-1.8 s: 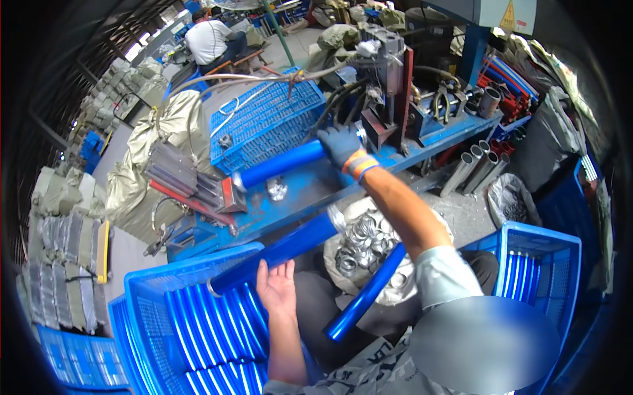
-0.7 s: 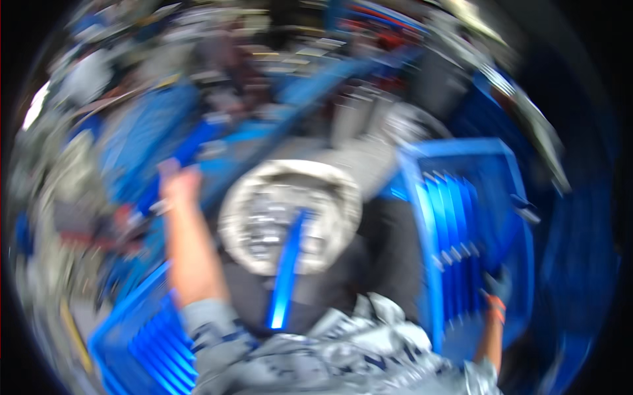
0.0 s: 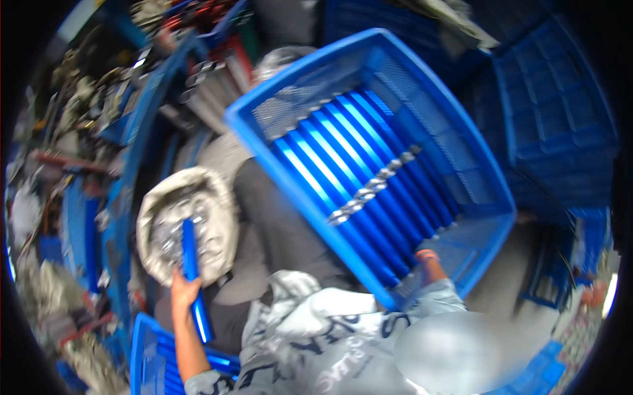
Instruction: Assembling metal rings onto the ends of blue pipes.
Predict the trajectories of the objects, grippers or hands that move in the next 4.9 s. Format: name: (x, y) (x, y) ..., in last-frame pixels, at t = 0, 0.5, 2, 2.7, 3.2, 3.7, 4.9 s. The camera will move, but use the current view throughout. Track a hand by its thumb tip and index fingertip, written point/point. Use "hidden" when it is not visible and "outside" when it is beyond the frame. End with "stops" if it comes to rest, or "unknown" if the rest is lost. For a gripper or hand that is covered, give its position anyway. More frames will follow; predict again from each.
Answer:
blue pipe: (193, 276) (132, 296) (151, 345) (141, 318) (141, 338) (142, 340) (130, 332)
metal ring: hidden hidden (138, 289) (121, 276) outside outside (130, 387)
metal ring: hidden hidden (156, 287) (166, 255) (145, 277) (140, 279) (124, 282)
left hand: (196, 285)/(174, 268) (151, 316)/(127, 313) (154, 362)/(130, 343) (150, 348)/(131, 337) (129, 364)/(126, 347) (131, 361)/(129, 346) (127, 362)/(124, 341)
right hand: (419, 241)/(427, 235) (193, 227)/(186, 207) (147, 300)/(127, 272) (154, 262)/(152, 256) (155, 286)/(146, 270) (149, 293)/(132, 264) (79, 243)/(70, 221)

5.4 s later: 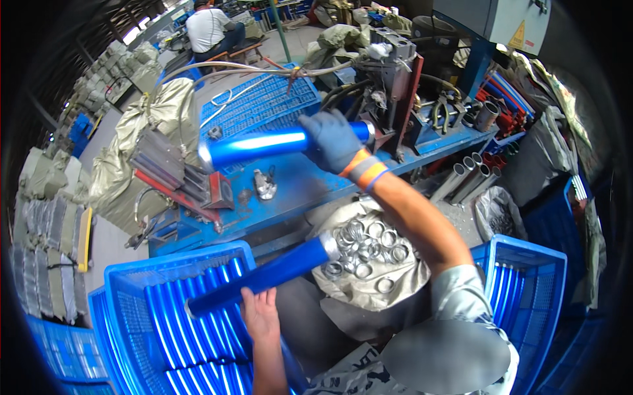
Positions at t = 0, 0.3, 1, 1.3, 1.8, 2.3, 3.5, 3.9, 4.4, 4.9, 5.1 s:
blue pipe: (282, 142) (488, 114) (551, 320) (494, 373) (471, 378) hidden hidden hidden hidden hidden hidden
blue pipe: (265, 276) (303, 163) (304, 158) stops
blue pipe: hidden hidden hidden hidden hidden hidden (243, 289) (333, 324) (331, 330) (268, 311) (276, 329)
metal ring: (190, 309) (230, 191) (243, 188) hidden hidden hidden (249, 197) stops
metal ring: (328, 246) (379, 142) (370, 141) hidden hidden hidden (373, 148) stops
metal ring: hidden hidden hidden hidden hidden hidden (401, 268) (412, 291) (400, 297) (193, 258) (172, 307)
left hand: (243, 290)/(251, 277) (295, 163)/(293, 167) (298, 152)/(303, 166) (292, 166)/(293, 174) (308, 240)/(297, 236) (321, 289)/(310, 280) (267, 310)/(246, 294) (317, 340)/(318, 314) (319, 344)/(322, 317) (315, 336)/(292, 307) (287, 334)/(278, 306)
right hand: (312, 152)/(305, 120) (459, 165)/(482, 124) (538, 331)/(551, 322) (486, 391)/(502, 387) (460, 392)/outside (520, 307)/(525, 299) (421, 255)/(398, 249) (426, 299)/(410, 262) (403, 310)/(399, 279) (370, 284)/(372, 275) (380, 279)/(384, 274)

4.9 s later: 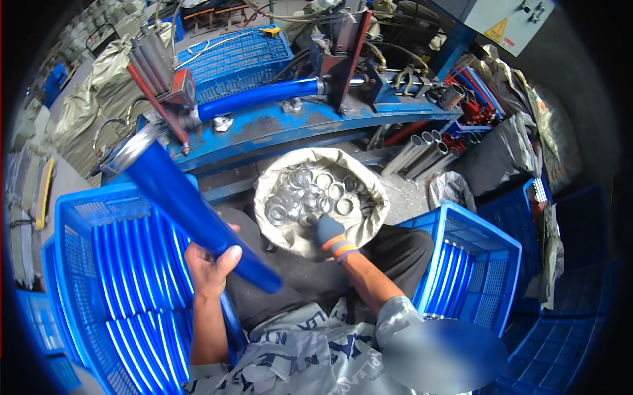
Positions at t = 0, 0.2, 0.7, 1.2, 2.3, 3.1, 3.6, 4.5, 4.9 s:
blue pipe: (257, 97) (257, 97) (257, 97) (257, 97) (362, 13) (516, 261) (442, 363) hidden hidden
blue pipe: (193, 215) (200, 242) (239, 239) (237, 238) (249, 141) (252, 97) (263, 100) stops
metal ring: (133, 148) (103, 203) (146, 244) (144, 246) (164, 160) (185, 117) hidden hidden (194, 118)
metal ring: hidden hidden (331, 225) (327, 221) (330, 114) (317, 80) hidden hidden (317, 87)
left hand: (237, 249)/(219, 219) (209, 244)/(206, 221) (218, 240)/(225, 228) (222, 239)/(226, 227) (228, 145)/(234, 139) (250, 89)/(256, 103) (263, 113)/(264, 120) (298, 241)/(295, 234) (224, 254)/(213, 246)
right hand: (307, 229)/(309, 222) (318, 225)/(322, 221) (331, 236)/(330, 200) (323, 237)/(321, 208) (353, 70)/(371, 39) (488, 289)/(505, 280) (426, 383)/(442, 380) (453, 316)/(458, 314) (332, 225)/(339, 201)

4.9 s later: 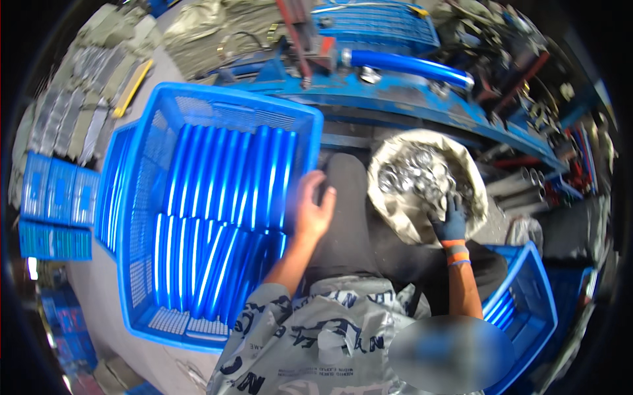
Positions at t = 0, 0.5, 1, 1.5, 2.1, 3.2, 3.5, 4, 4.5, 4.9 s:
blue pipe: (408, 65) (408, 65) (408, 65) (408, 65) (408, 65) (408, 65) (408, 65) (420, 67) (598, 184) (576, 224)
blue pipe: hidden (256, 169) (251, 114) (403, 197) (396, 196) (373, 182) (354, 162) (308, 158) (416, 67) (406, 59)
metal ring: (346, 57) (346, 57) (346, 57) (346, 57) (346, 57) (346, 57) (346, 57) (363, 50) hidden hidden
metal ring: (470, 81) (470, 81) (470, 81) (470, 81) (470, 81) (470, 81) (470, 81) (484, 84) (512, 211) (498, 260)
metal ring: hidden hidden (452, 197) (496, 219) (478, 206) (256, 140) (258, 146) (213, 157) (324, 47) (333, 50)
metal ring: hidden hidden (472, 214) (503, 253) (498, 244) (478, 210) (480, 164) (424, 134) (537, 50) (500, 55)
left hand: (331, 191)/(323, 179) (276, 196)/(251, 187) (270, 139)/(256, 129) (361, 206)/(386, 173) (363, 207)/(386, 175) (350, 177)/(357, 165) (317, 155)/(337, 150) (279, 162)/(297, 154) (409, 64)/(399, 68) (408, 51)/(401, 64)
right hand: (435, 213)/(452, 194) (437, 216)/(442, 219) (460, 202)/(449, 191) (489, 240)/(480, 194) (463, 221)/(469, 190) (447, 231)/(457, 197) (466, 175)/(468, 148) (451, 65)/(450, 54) (572, 189)/(572, 172) (557, 237)/(551, 217)

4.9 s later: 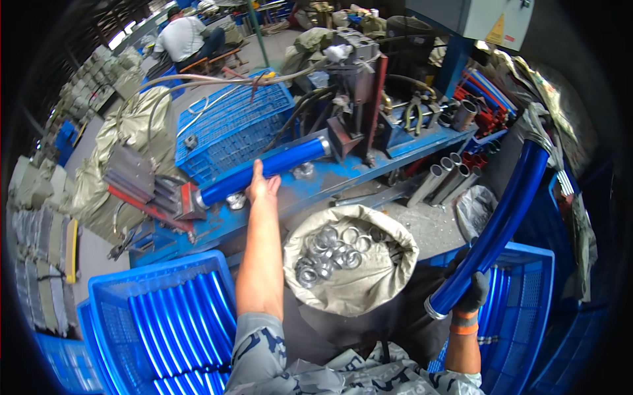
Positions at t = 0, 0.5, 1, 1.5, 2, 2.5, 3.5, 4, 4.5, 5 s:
blue pipe: (502, 225) (554, 270) (467, 383) (431, 378) hidden hidden hidden hidden hidden hidden
blue pipe: hidden hidden hidden hidden hidden hidden (215, 318) (228, 298) (301, 345) (304, 341)
metal ring: (539, 140) (593, 204) (484, 355) hidden hidden hidden hidden hidden hidden hidden
metal ring: (325, 146) (339, 152) hidden hidden hidden hidden hidden (330, 151) stops
metal ring: hidden hidden hidden hidden hidden hidden hidden (360, 303) (375, 316) (375, 311)
metal ring: hidden hidden hidden hidden hidden hidden hidden (381, 323) (400, 335) (399, 332)
left hand: (260, 160)/(264, 172) (264, 167)/(273, 173) (268, 197)/(266, 201) (262, 244)/(258, 242) (287, 276)/(279, 267) (187, 353)/(179, 347) (244, 341)/(228, 341) (222, 327)/(202, 307) (272, 366)/(278, 337) (281, 362)/(285, 333)
right hand: (479, 274)/(468, 248) (514, 306)/(528, 289) outside outside (488, 337)/(493, 333) (362, 273)/(371, 255) (373, 266)/(364, 275) (386, 304)/(356, 292) (379, 337)/(373, 297) (376, 335)/(373, 300)

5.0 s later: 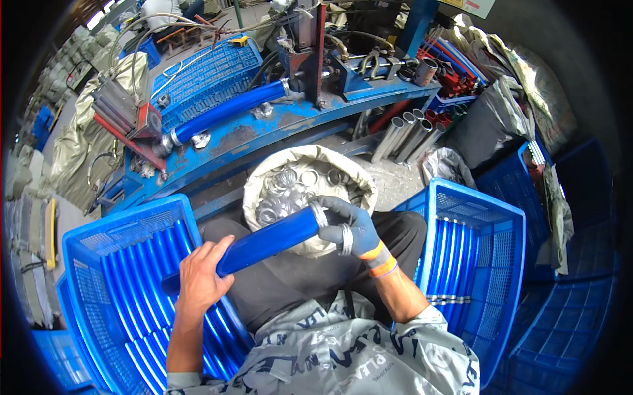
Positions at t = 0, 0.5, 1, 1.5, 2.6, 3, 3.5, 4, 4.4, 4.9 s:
blue pipe: (228, 110) (228, 110) (228, 110) (228, 110) (228, 110) (218, 111) (366, 32) (425, 142) (414, 156) (515, 307)
blue pipe: (249, 251) (246, 246) (220, 248) (232, 242) (208, 208) (175, 211) (221, 177) (225, 109) stops
metal ring: (174, 137) (174, 137) (174, 137) (174, 137) (174, 137) (166, 138) outside (451, 70) (440, 78) (557, 278)
metal ring: (286, 87) (286, 87) (286, 87) (286, 87) (286, 87) (273, 85) (328, 127) (367, 221) (361, 240) (466, 332)
metal ring: (318, 214) (317, 213) (130, 255) (139, 266) (140, 252) (130, 264) (152, 210) (166, 139) (170, 136) (170, 136)
metal ring: (345, 240) (342, 238) (325, 217) (314, 220) (266, 184) (223, 164) (291, 150) (282, 86) (283, 83) hidden
left hand: (226, 276)/(230, 239) (228, 272)/(231, 234) (202, 251)/(206, 236) (214, 249)/(215, 234) (185, 227)/(196, 213) (158, 230)/(172, 214) (215, 184)/(215, 181) (226, 99)/(230, 111) (243, 154)/(240, 154) (251, 181)/(248, 177)
right hand: (320, 240)/(316, 204) (319, 235)/(316, 201) (339, 219)/(324, 222) (315, 238)/(313, 206) (271, 201)/(267, 173) (235, 98)/(228, 86) (312, 91)/(323, 69) (381, 176)/(388, 159) (375, 197)/(377, 178) (480, 329)/(499, 318)

